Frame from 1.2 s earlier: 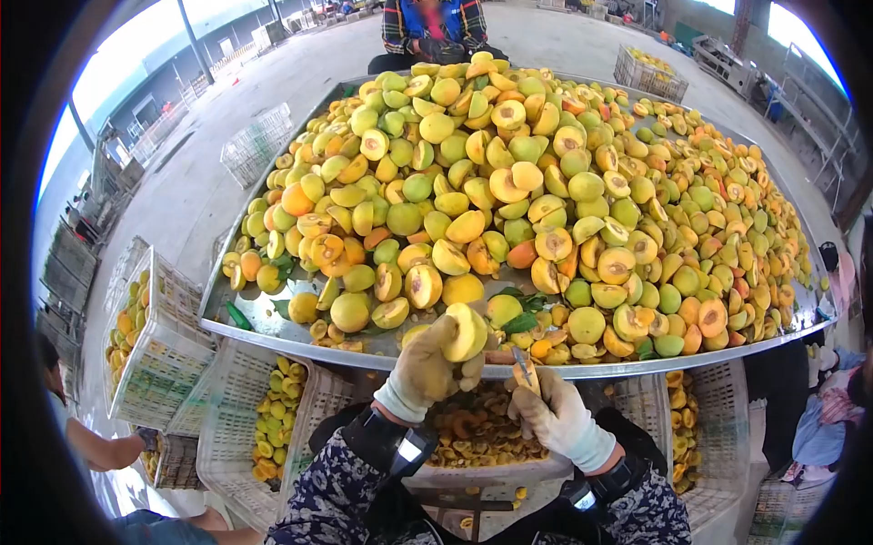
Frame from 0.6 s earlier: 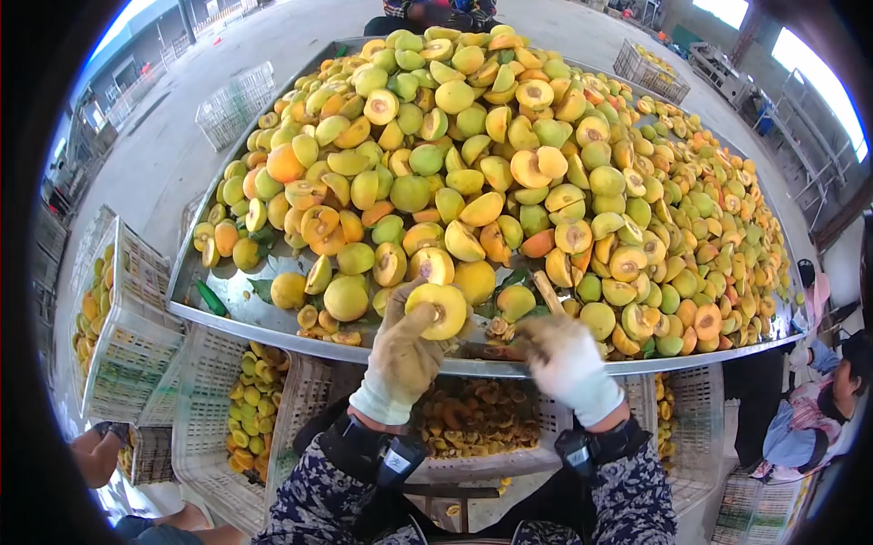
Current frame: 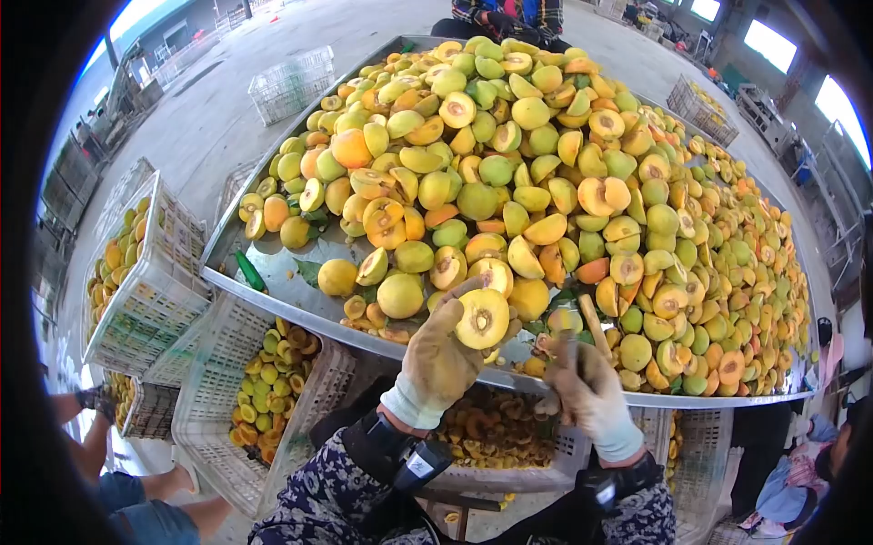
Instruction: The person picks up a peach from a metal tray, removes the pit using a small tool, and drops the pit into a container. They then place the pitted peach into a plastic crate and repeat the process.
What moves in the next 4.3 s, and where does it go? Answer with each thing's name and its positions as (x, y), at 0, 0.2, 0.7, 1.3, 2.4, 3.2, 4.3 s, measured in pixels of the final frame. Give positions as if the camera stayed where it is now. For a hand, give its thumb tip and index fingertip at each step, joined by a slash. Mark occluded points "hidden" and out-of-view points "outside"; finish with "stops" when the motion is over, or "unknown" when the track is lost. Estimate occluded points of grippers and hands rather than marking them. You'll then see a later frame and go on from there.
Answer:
yellow peach half: (482, 319) (493, 325) (507, 339) (492, 325) (523, 351) (523, 329) (537, 338)
metal pitting tool: (567, 365) (576, 345) (571, 348) (566, 352) (531, 375) (546, 361) (536, 373)
left hand: (448, 298)/(481, 278) (458, 298)/(493, 285) (474, 303)/(516, 304) (494, 347)/(493, 282) (522, 330)/(530, 325) (529, 351)/(521, 294) (525, 364)/(526, 313)
right hand: (566, 366)/(557, 359) (562, 358)/(565, 349) (590, 342)/(603, 316) (560, 366)/(559, 345) (526, 397)/(545, 382) (539, 379)/(557, 366) (533, 396)/(549, 378)

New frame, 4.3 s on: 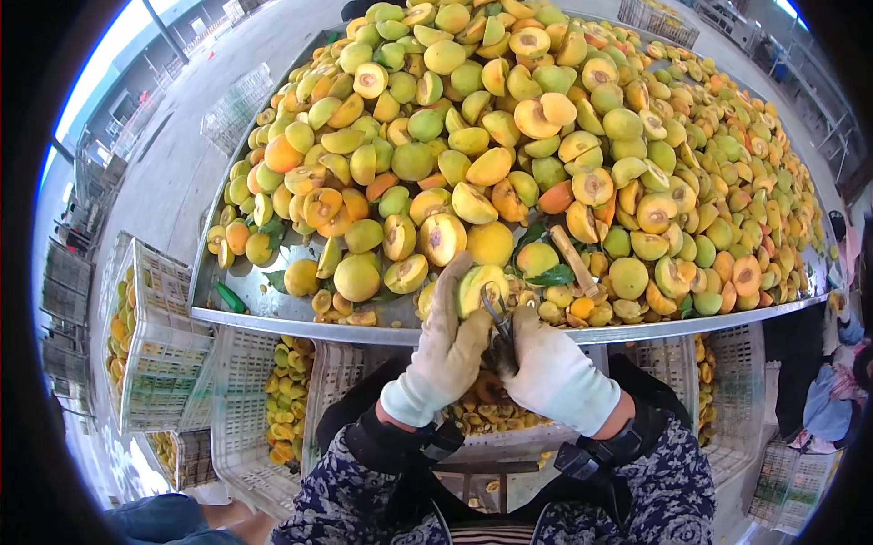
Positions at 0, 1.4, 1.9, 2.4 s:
left hand: (478, 320)/(463, 263) (482, 316)/(480, 266) (478, 310)/(469, 257) (470, 309)/(464, 253)
right hand: (499, 354)/(515, 330) (500, 360)/(514, 353) (495, 358)/(493, 346) (495, 341)/(508, 321)

